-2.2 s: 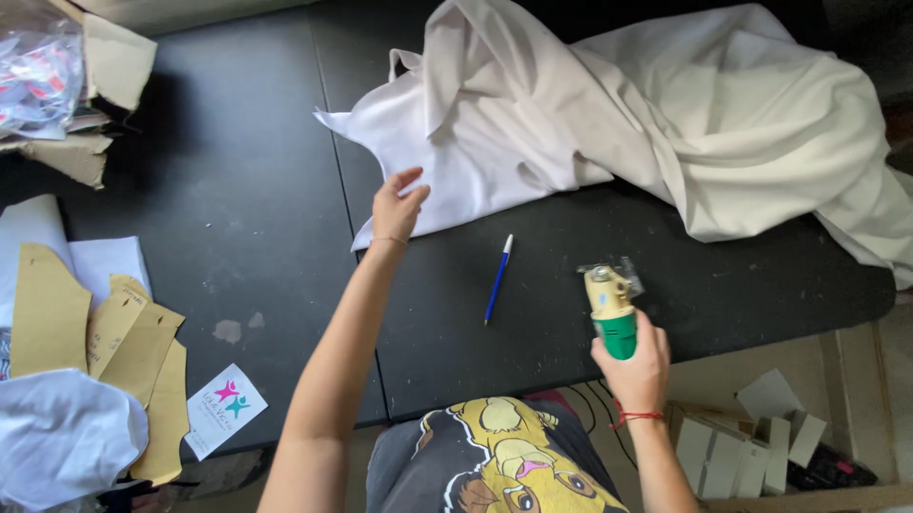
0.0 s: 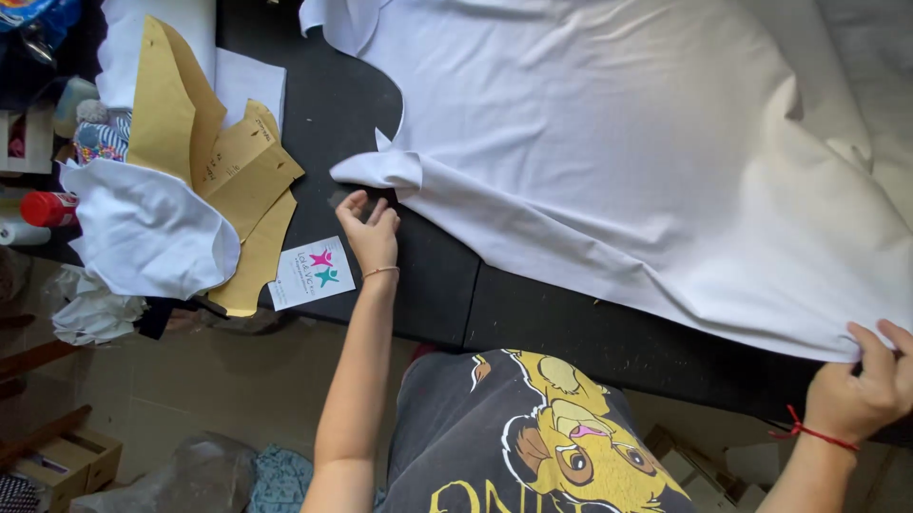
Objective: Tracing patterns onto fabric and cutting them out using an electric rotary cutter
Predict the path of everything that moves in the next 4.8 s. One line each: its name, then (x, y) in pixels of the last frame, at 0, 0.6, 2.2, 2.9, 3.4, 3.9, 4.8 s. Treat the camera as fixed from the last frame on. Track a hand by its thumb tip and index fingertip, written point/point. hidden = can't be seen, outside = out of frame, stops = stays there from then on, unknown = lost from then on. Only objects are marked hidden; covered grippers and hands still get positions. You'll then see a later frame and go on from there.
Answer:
large white fabric sheet: (642, 164) (612, 195) (569, 129) (593, 139) (579, 155) (541, 136) (541, 136)
blue pen with white cap: (603, 262) (603, 262) (603, 262) (603, 262) (603, 262) (603, 262) (639, 308)
left hand: (387, 212)/(365, 196) (424, 234)/(407, 236) (387, 138)/(364, 117) (417, 69)/(411, 65) (422, 131)/(408, 119) (455, 125)/(467, 119) (347, 239)/(325, 214)

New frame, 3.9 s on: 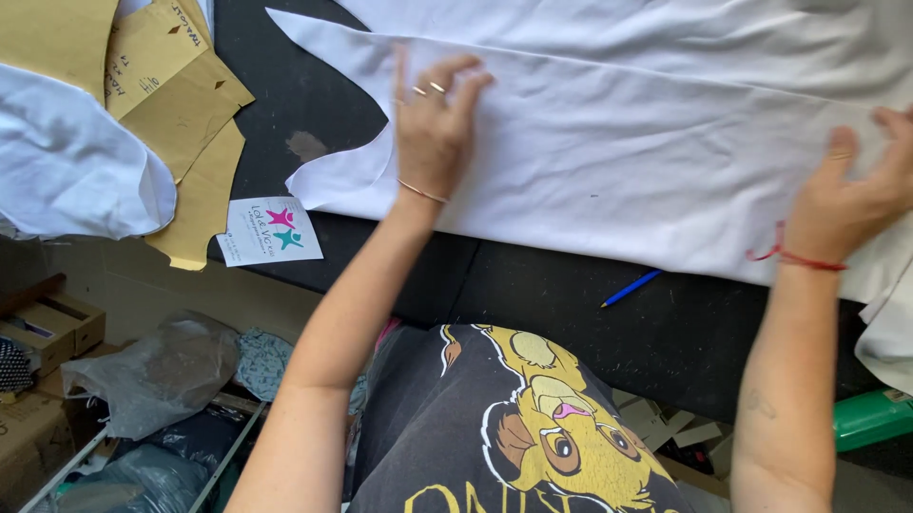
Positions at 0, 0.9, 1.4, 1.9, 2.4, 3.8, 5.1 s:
blue pen with white cap: (631, 288) (647, 328) (671, 339) (664, 334) (643, 309) (662, 238) (831, 274)
large tan bodysuit pattern piece: (54, 40) (54, 40) (54, 40) (14, 75) (154, 121) (486, 165) (687, 187)
left hand: (468, 81)/(488, 77) (308, 219)/(275, 188) (220, 117)/(149, 72) (113, 64)/(42, 27) (118, 124)/(27, 111) (477, 230)/(484, 237) (443, 222)/(455, 218)

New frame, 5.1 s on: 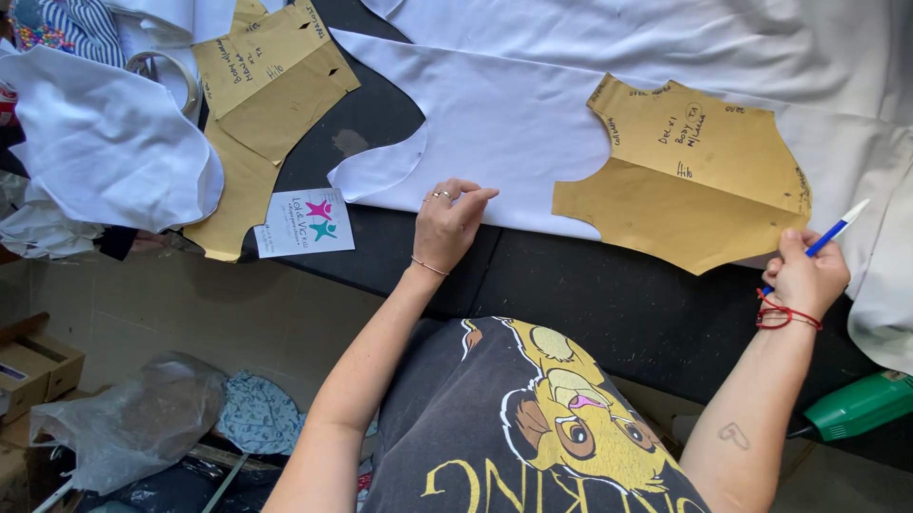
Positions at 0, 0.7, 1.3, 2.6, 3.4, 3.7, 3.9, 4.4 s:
large white fabric sheet: (656, 71) (656, 71) (651, 113) (651, 135) (598, 139) stops
blue pen with white cap: (817, 245) (864, 387) (830, 103) (849, 199) (741, 192) (652, 235) (690, 234) (653, 243)
large tan bodysuit pattern piece: (688, 171) (737, 337) (729, 341) stops
left hand: (482, 197)/(495, 191) (448, 189)/(445, 184) (424, 75)/(403, 39) (391, 118)/(387, 116) (584, 232)/(588, 179) (400, 160)/(359, 124) (263, 109)/(195, 110) (231, 105)/(222, 109)
right hand: (786, 229)/(794, 236) (838, 387)/(853, 386) (822, 134)/(829, 100) (820, 211)/(829, 203) (730, 176)/(704, 174) (627, 200)/(640, 200) (674, 199)/(669, 193) (627, 222)/(632, 200)

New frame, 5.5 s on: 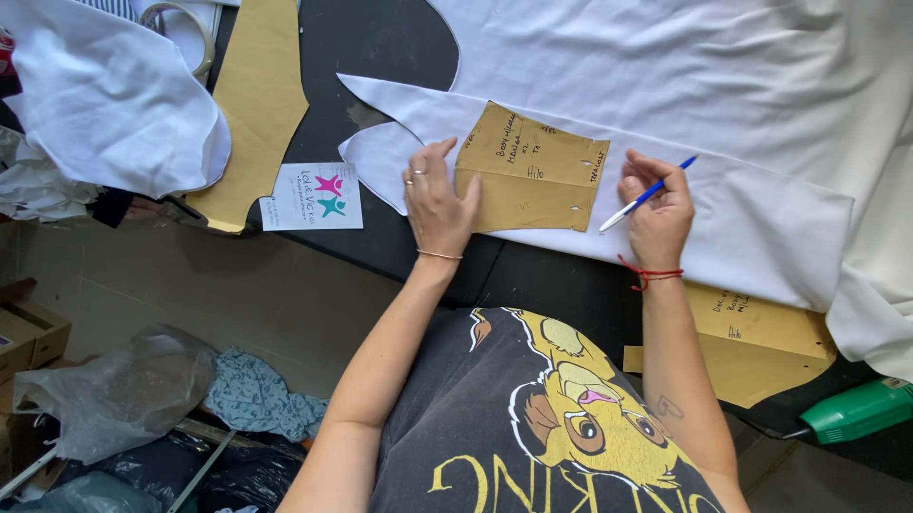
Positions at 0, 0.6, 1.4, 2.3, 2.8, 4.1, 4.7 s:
large white fabric sheet: (663, 128) (655, 123) (683, 113) stops
blue pen with white cap: (648, 194) (739, 166) (627, 187) (598, 198) (593, 199) (447, 130) (509, 64)
small tan sleeve pattern piece: (532, 171) (525, 171) (541, 162) (516, 158) stops
left hand: (473, 177)/(456, 141) (419, 98)/(400, 87) (473, 189)/(455, 170) (534, 202)/(537, 160) (541, 211)/(536, 158) (545, 208)/(522, 191) (543, 211)/(519, 143)
right hand: (627, 177)/(640, 161) (715, 168)/(726, 161) (603, 178)/(616, 176) (572, 187)/(588, 188) (568, 187)/(583, 189) (422, 164)/(424, 155) (469, 78)/(475, 78)

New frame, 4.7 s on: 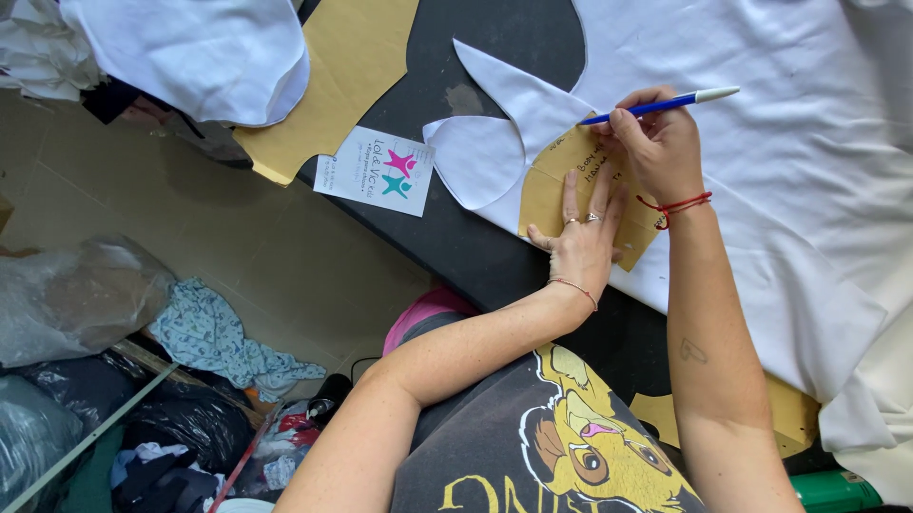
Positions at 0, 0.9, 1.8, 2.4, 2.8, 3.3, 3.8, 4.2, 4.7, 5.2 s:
green electric rotary cutter: (835, 492) (835, 492) (835, 492) (835, 492) (835, 492) (835, 492) (836, 485) outside (603, 424) (601, 372)
blue pen with white cap: (658, 105) (752, 235) (677, 288) (635, 250) (699, 283) (697, 292) stops
small tan sleeve pattern piece: (588, 192) (588, 192) (588, 192) (588, 192) (588, 192) (613, 201) (639, 197) (460, 10) (429, 33) (429, 33)
left hand: (619, 254)/(626, 183) (627, 255)/(653, 187) (579, 223)/(599, 192) (523, 228)/(568, 208) (527, 227)/(574, 207) (564, 217)/(549, 166) (582, 204)/(570, 179) (406, 116)/(353, 89) (551, 248)/(579, 218) (584, 291)/(612, 255)
right hand: (616, 109)/(622, 110) (728, 213)/(732, 211) (652, 278)/(653, 268) (614, 257)/(608, 245) (675, 282)/(673, 273) (795, 398)/(809, 399) (814, 466)/(863, 509) (785, 507)/outside (584, 418)/(613, 406) (568, 359)/(605, 365)

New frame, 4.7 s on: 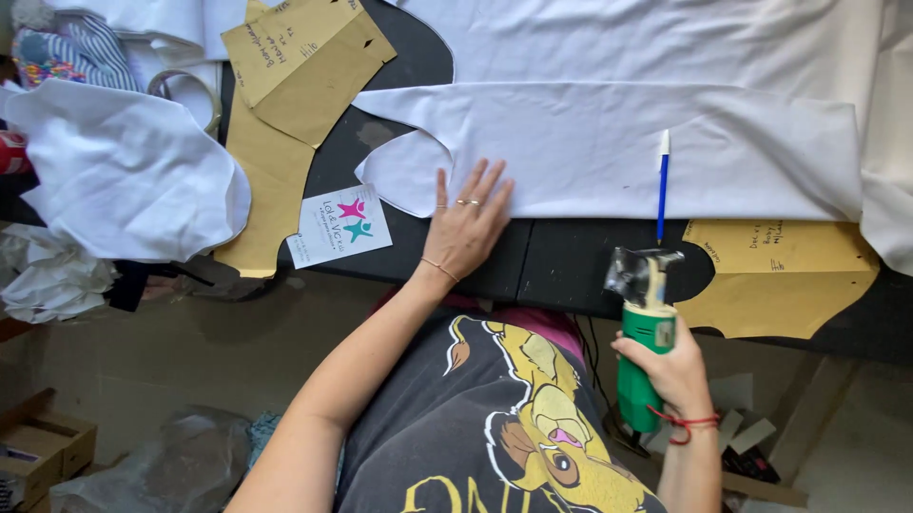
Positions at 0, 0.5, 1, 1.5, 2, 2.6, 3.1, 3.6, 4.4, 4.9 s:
green electric rotary cutter: (645, 339) (610, 290) (616, 259) (617, 191) (681, 148) (677, 89) (611, 80) (537, 69) (677, 207) (661, 192)
left hand: (505, 206)/(510, 168) (557, 230)/(558, 184) (562, 238)/(575, 203) (560, 238)/(573, 202) (555, 231)/(561, 218) (556, 234)/(566, 210) (554, 232)/(564, 211) (553, 235)/(561, 212) (437, 237)/(432, 213) (434, 234)/(435, 212)
right hand: (621, 341)/(646, 319) (574, 294)/(613, 284) (565, 261)/(607, 253) (559, 194)/(603, 185) (667, 177)/(677, 139) (689, 128)/(670, 90) (624, 118)/(620, 82) (546, 105)/(547, 71) (700, 241)/(676, 197) (676, 227)/(661, 185)

